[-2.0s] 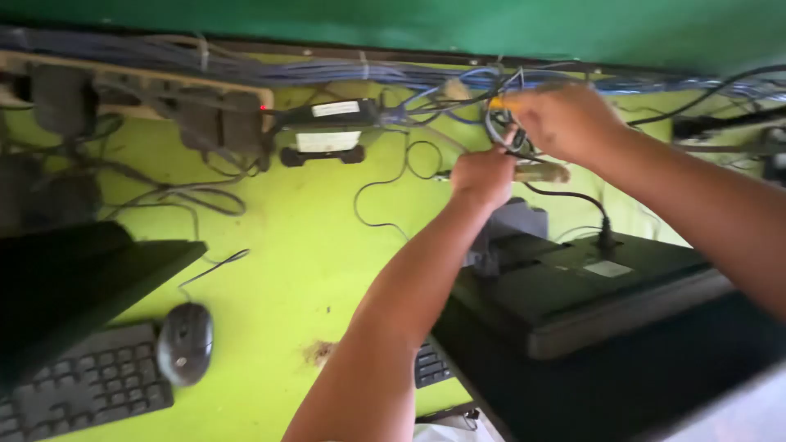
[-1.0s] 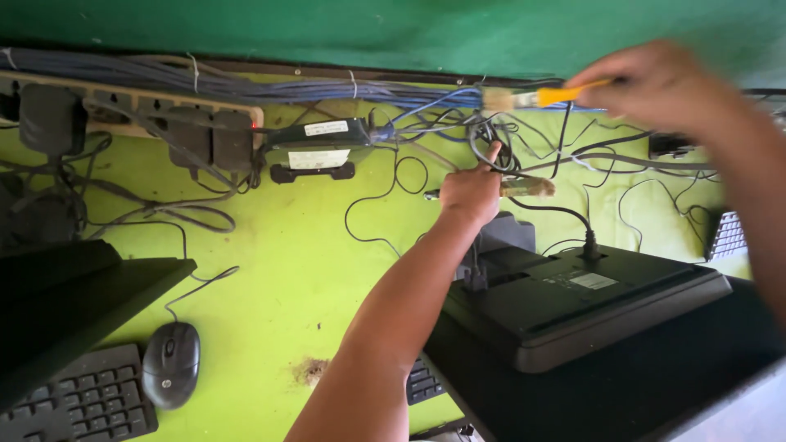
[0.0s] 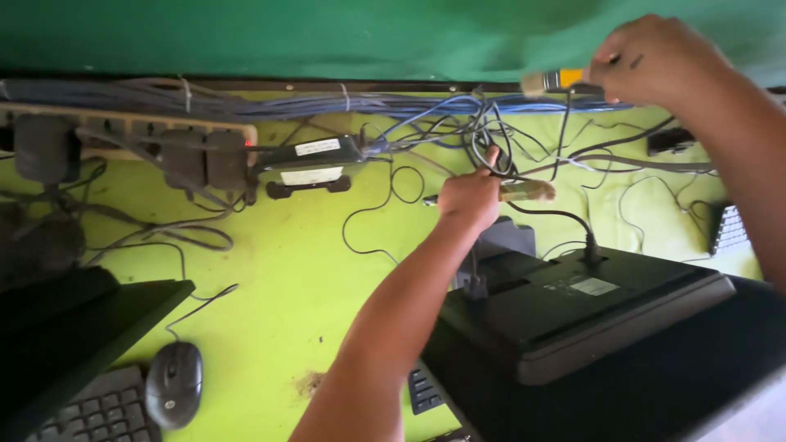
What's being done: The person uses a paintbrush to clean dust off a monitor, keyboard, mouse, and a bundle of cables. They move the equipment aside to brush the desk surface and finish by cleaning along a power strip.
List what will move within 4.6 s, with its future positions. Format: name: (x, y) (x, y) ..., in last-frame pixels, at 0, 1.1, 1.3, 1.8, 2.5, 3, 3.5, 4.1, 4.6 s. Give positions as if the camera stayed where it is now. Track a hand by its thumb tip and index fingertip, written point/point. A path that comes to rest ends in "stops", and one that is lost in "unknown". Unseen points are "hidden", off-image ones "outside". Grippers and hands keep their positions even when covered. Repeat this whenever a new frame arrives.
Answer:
small orange-handled paintbrush: (565, 80) (553, 143) (598, 128) (592, 191) (449, 150) (494, 193) (482, 198) (471, 222) (499, 221)
wide yellow-green paintbrush: (510, 192) (455, 229) (449, 216) (425, 220) (420, 204) (403, 233) (395, 241) (386, 244) (374, 242)
left hand: (484, 197)/(489, 190) (458, 242)/(440, 236) (457, 229)/(442, 228) (438, 239)/(416, 230) (432, 220)/(422, 212) (416, 248)/(399, 241) (408, 258)/(395, 252) (401, 259)/(385, 250) (393, 258)/(377, 247)
right hand: (588, 74)/(601, 68) (588, 138)/(585, 132) (632, 134)/(635, 126) (624, 185)/(634, 178) (479, 161)/(481, 167) (524, 218)/(534, 212) (504, 195)/(503, 200) (513, 216)/(518, 213) (509, 222)/(518, 229)

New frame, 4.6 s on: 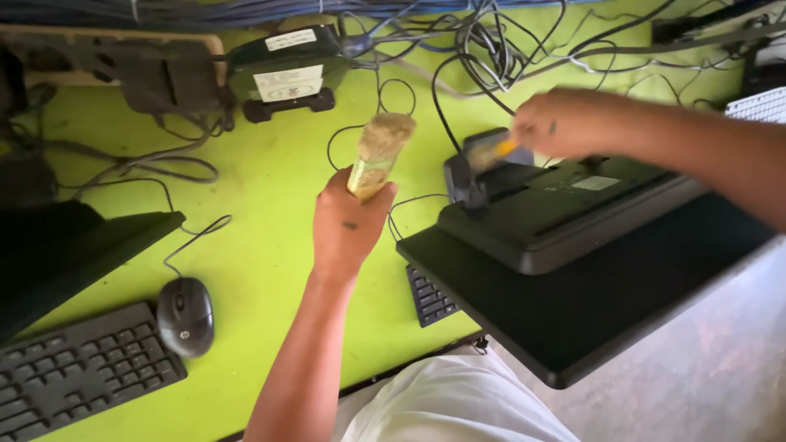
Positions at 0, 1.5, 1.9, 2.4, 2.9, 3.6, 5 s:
small orange-handled paintbrush: (501, 149) (633, 137) (567, 141) (560, 108) (563, 227) (564, 272) hidden
wide yellow-green paintbrush: (371, 172) (424, 151) (444, 138) (445, 150) (386, 181) (447, 174) (600, 8)
tangled coil of black cables: (494, 52) (494, 52) (494, 52) (494, 52) (494, 52) (494, 52) (502, 66)
left hand: (391, 186)/(375, 178) (452, 174)/(442, 170) (449, 164)/(413, 110) (450, 179)/(420, 127) (409, 210)/(376, 166) (473, 204)/(440, 170) (478, 42)/outside
right hand: (512, 148)/(522, 156) (710, 170)/(693, 131) (649, 136)/(616, 113) (646, 90)/(621, 78) unknown

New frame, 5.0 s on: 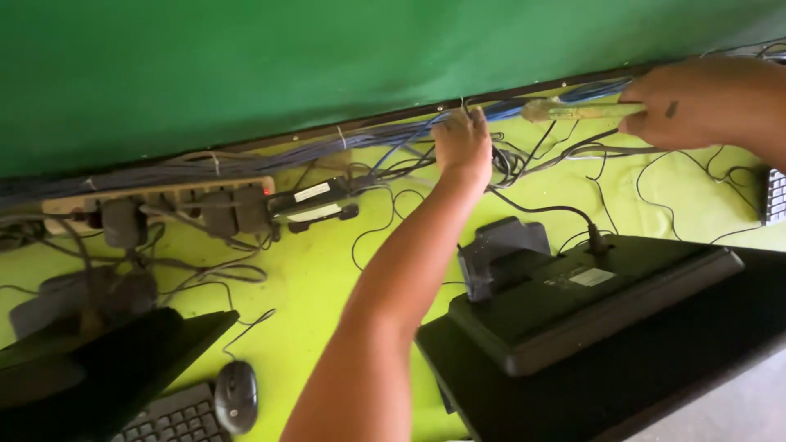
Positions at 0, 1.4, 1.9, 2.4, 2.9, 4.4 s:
wide yellow-green paintbrush: (583, 110) (543, 88) (509, 96) (564, 82) (582, 97) (415, 126)
tangled coil of black cables: (500, 160) (513, 188) (513, 190) (512, 191) (513, 190) (519, 194)
left hand: (477, 139)/(474, 100) (479, 192)/(478, 191) (470, 194)/(484, 186) (472, 192)/(482, 186) (470, 191)/(479, 186) (485, 191)/(491, 184)
right hand: (631, 127)/(656, 123) (563, 100)/(572, 89) (572, 91)/(567, 80) (585, 94)/(574, 81) (617, 95)/(592, 83) (443, 130)/(432, 113)

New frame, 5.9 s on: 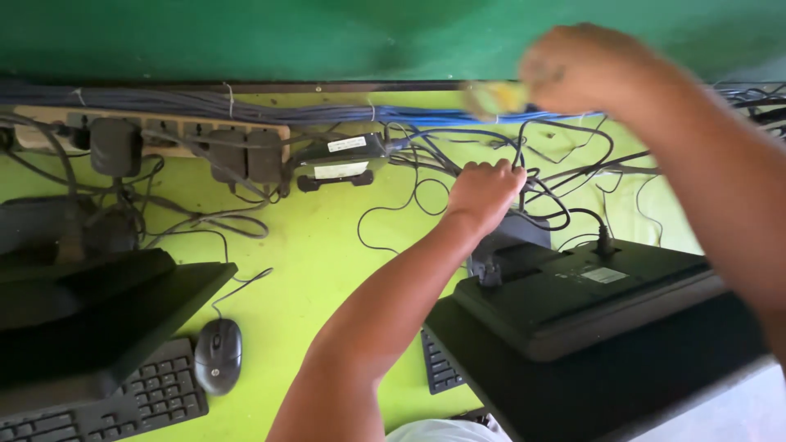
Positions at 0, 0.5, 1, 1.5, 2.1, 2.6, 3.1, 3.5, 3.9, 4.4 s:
wide yellow-green paintbrush: (504, 97) (522, 104) (554, 107) (559, 76) (595, 80) (455, 111) (513, 100) (497, 107) (476, 117) hidden
tangled coil of black cables: (536, 194) (537, 200) (535, 200) (540, 192) (528, 166) (538, 191) (533, 190) (538, 186) (544, 183) (538, 186)
bundle of blue network cables: (436, 117) (436, 117) (436, 117) (436, 117) (440, 147) (447, 158) (443, 156) (444, 148) (451, 143) (448, 141)
left hand: (499, 190)/(506, 183) (499, 196)/(506, 190) (498, 198)/(506, 191) (504, 187)/(515, 171) (489, 163)/(486, 144) (511, 170)/(512, 167) (506, 169)/(507, 162) (509, 169)/(514, 159) (514, 166)/(517, 157) (520, 162)/(522, 148)
right hand: (536, 94)/(524, 84) (541, 107)/(531, 85) (569, 108)/(560, 97) (593, 84)/(588, 63) (628, 83)/(627, 67) (500, 107)/(500, 105) (547, 113)/(550, 105) (551, 129)/(559, 130) (498, 108)/(504, 109) (466, 93)/(473, 93)

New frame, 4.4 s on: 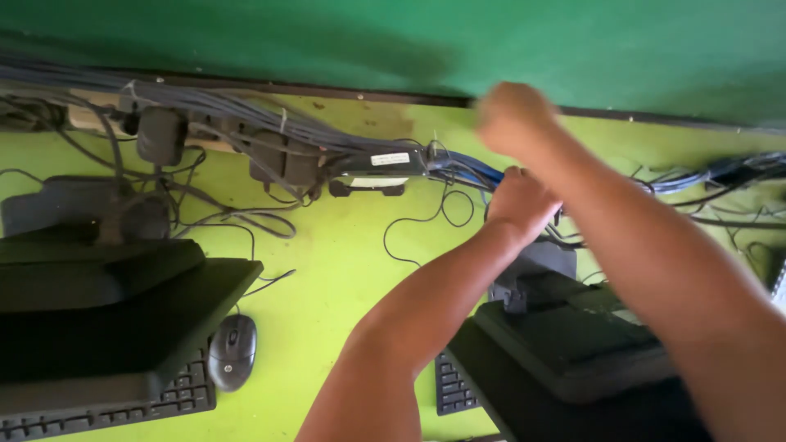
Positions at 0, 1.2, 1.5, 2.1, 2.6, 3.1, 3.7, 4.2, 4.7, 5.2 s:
wide yellow-green paintbrush: hidden (478, 135) (517, 138) (487, 138) (480, 91) (534, 229) (508, 248) (465, 253) (432, 256) (461, 202)
tangled coil of black cables: (559, 223) (561, 218) (558, 215) (550, 212) (562, 193) (550, 195) stops
bundle of blue network cables: (475, 169) (472, 172) (470, 171) (469, 174) (471, 157) (493, 161) stops
thin black looped cable: (442, 209) (442, 209) (442, 209) (442, 209) (442, 209) (442, 209) (436, 215) (409, 213) (403, 215) (408, 225)
left hand: (544, 199)/(547, 184) (534, 198)/(539, 189) (533, 194)/(539, 180) (527, 191)/(528, 183) (531, 176)/(538, 161) (468, 279)/(455, 246) (430, 235)/(425, 224) (415, 222)/(410, 221) (406, 225)/(404, 216) (410, 238)/(407, 228)
right hand: (498, 125)/(504, 125) (496, 123)/(504, 121) (559, 136)/(567, 135) (527, 121)/(527, 113) (523, 96)/(518, 78) (582, 257)/(573, 229) (532, 290)/(546, 283) (476, 210)/(492, 211) (427, 271)/(439, 242) (450, 231)/(465, 209)

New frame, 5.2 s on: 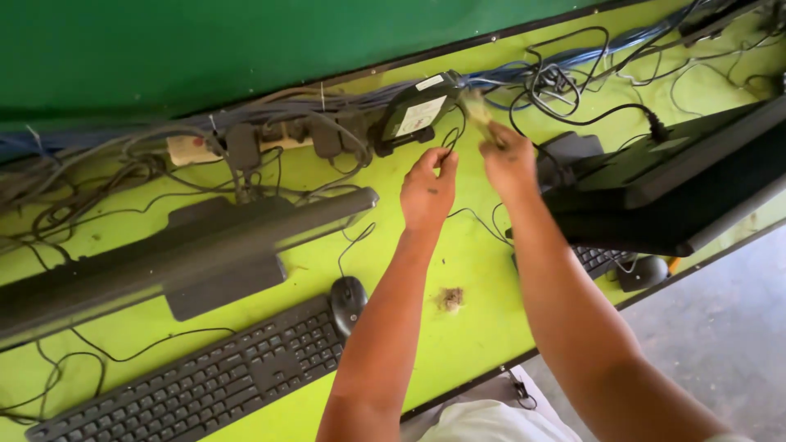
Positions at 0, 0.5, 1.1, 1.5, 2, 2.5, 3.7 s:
wide yellow-green paintbrush: (483, 120) (497, 101) (473, 121) (466, 133) (458, 181) (477, 241) (533, 207)
thin black looped cable: (450, 144) (449, 139) (458, 138) (453, 138) (453, 142) (476, 129) hidden
left hand: (456, 153)/(449, 151) (456, 153)/(450, 152) (459, 153)/(454, 152) (457, 153)/(452, 152) (457, 155)/(450, 153) (478, 142)/(468, 144) (520, 117)/(501, 89)
right hand: (484, 147)/(488, 126) (495, 132)/(498, 110) (478, 151)/(479, 136) (469, 164)/(472, 144) (471, 197)/(467, 182) (492, 250)/(491, 247) (549, 253)/(545, 226)

